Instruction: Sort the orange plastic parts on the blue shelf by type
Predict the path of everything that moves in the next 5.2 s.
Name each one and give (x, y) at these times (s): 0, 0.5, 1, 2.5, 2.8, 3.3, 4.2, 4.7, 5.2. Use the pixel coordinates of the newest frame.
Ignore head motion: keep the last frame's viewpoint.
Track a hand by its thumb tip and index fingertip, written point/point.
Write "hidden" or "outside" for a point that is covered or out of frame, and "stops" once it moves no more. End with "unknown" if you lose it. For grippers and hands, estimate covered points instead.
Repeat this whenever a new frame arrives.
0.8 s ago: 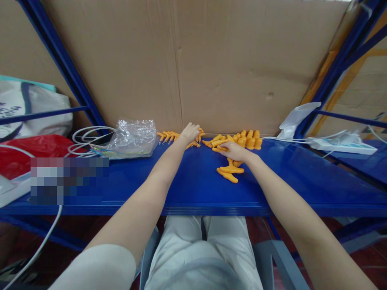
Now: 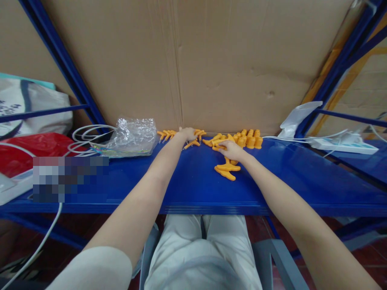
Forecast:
orange T-handle corkscrew: (208, 143) (214, 143) (220, 144) (217, 135) (219, 134) (222, 125) (208, 137) (206, 134) (202, 131)
orange plastic corkscrew sheath: (218, 139) hidden hidden (209, 142) (208, 148) (211, 138) (221, 138) (224, 134) (219, 131)
left hand: (199, 135)/(196, 133) (216, 140)/(217, 142) (221, 143)/(217, 143) (206, 139)/(208, 141) (211, 138)/(211, 141) (213, 138)/(213, 133) (208, 141)/(208, 125) (208, 136)/(207, 122) (205, 132)/(200, 117)
right hand: (218, 149)/(214, 147) (219, 146)/(214, 148) (223, 145)/(223, 151) (220, 146)/(214, 146) (214, 138)/(213, 141) (220, 131)/(220, 132) (216, 138)/(215, 135) (218, 135)/(219, 129) (219, 131)/(219, 130)

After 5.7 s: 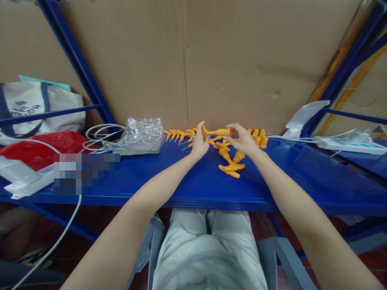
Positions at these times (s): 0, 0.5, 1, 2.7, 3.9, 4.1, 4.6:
orange T-handle corkscrew: (206, 132) (207, 132) (207, 132) (212, 136) (210, 141) stops
orange plastic corkscrew sheath: (224, 132) (223, 132) (223, 132) (226, 140) stops
left hand: (211, 133)/(206, 119) (209, 134)/(205, 118) (211, 134)/(207, 117) (209, 140)/(213, 125) (212, 145)/(211, 133) (213, 145)/(211, 134) (216, 146)/(213, 136)
right hand: (222, 135)/(224, 128) (223, 132)/(225, 131) (225, 135)/(224, 130) (222, 143)/(221, 141) (224, 143)/(223, 140) (226, 142)/(224, 140) (230, 143)/(224, 139)

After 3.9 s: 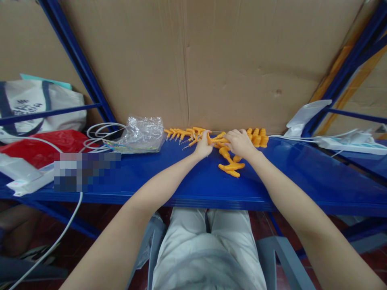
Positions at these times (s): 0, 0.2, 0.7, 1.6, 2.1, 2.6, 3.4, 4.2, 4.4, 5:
orange plastic corkscrew sheath: (224, 141) (225, 141) (227, 141) (230, 142) (237, 140) (257, 143) (255, 147) (256, 143) stops
right hand: (225, 142)/(223, 140) (226, 141)/(224, 140) (230, 143)/(225, 138) (228, 145)/(225, 142) (234, 142)/(232, 139) (255, 139)/(257, 138) (255, 142)/(254, 140) (251, 131)/(249, 128) (241, 134)/(238, 132) (225, 143)/(223, 146)

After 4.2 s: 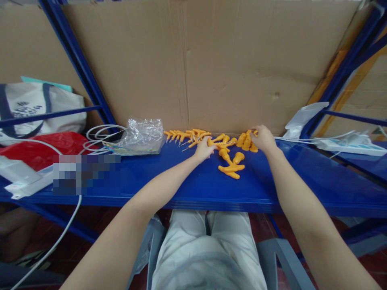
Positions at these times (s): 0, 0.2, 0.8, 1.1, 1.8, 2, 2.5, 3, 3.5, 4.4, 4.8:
orange T-handle corkscrew: (211, 143) (210, 142) (210, 136) (211, 134) (208, 134) (207, 134) (191, 131) (191, 132) stops
left hand: (215, 147)/(212, 138) (213, 146)/(211, 135) (210, 140)/(206, 131) (209, 139)/(205, 131) (214, 148)/(219, 140) (212, 147)/(217, 139) (195, 137)/(198, 133) (196, 138)/(195, 134) (205, 143)/(208, 137) (212, 142)/(214, 145) (220, 141)/(218, 143)
right hand: (251, 133)/(248, 129) (241, 135)/(237, 133) (225, 144)/(223, 148) (224, 141)/(223, 145) (218, 148)/(214, 147) (218, 148)/(212, 146) (217, 153)/(213, 148) (217, 153)/(213, 149) (220, 150)/(219, 148) stops

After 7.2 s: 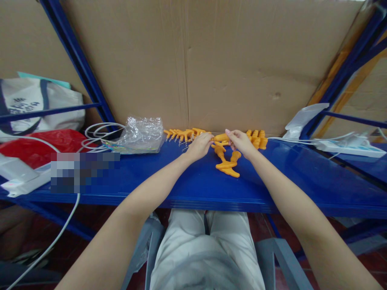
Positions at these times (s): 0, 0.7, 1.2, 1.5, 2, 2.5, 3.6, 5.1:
right hand: (222, 128)/(228, 138) (222, 137)/(223, 132) (221, 136)/(224, 136) (224, 141)/(224, 133) (224, 137)/(222, 138) (226, 141)/(223, 135) (224, 143)/(218, 139) (223, 142)/(217, 139)

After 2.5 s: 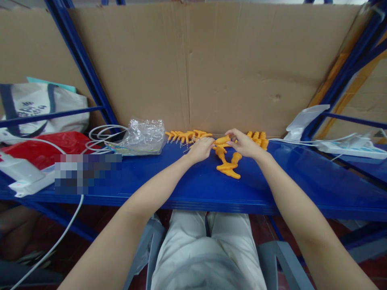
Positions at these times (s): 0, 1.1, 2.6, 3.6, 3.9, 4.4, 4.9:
orange T-handle corkscrew: (213, 143) (213, 143) (212, 144) (213, 146) (215, 146) (216, 147) (222, 149)
orange plastic corkscrew sheath: (223, 140) (224, 142) (222, 142) (235, 141) (247, 139) (264, 151) (263, 150)
left hand: (212, 145)/(215, 145) (215, 146)/(216, 144) (213, 146)/(213, 148) (212, 149)/(211, 147) (212, 150)/(212, 148) (214, 151)/(213, 152) (219, 152)/(219, 151)
right hand: (226, 142)/(224, 136) (225, 145)/(219, 140) (224, 143)/(218, 141) (232, 142)/(230, 140) (245, 140)/(244, 138) (259, 147)/(260, 143) (261, 146)/(261, 142)

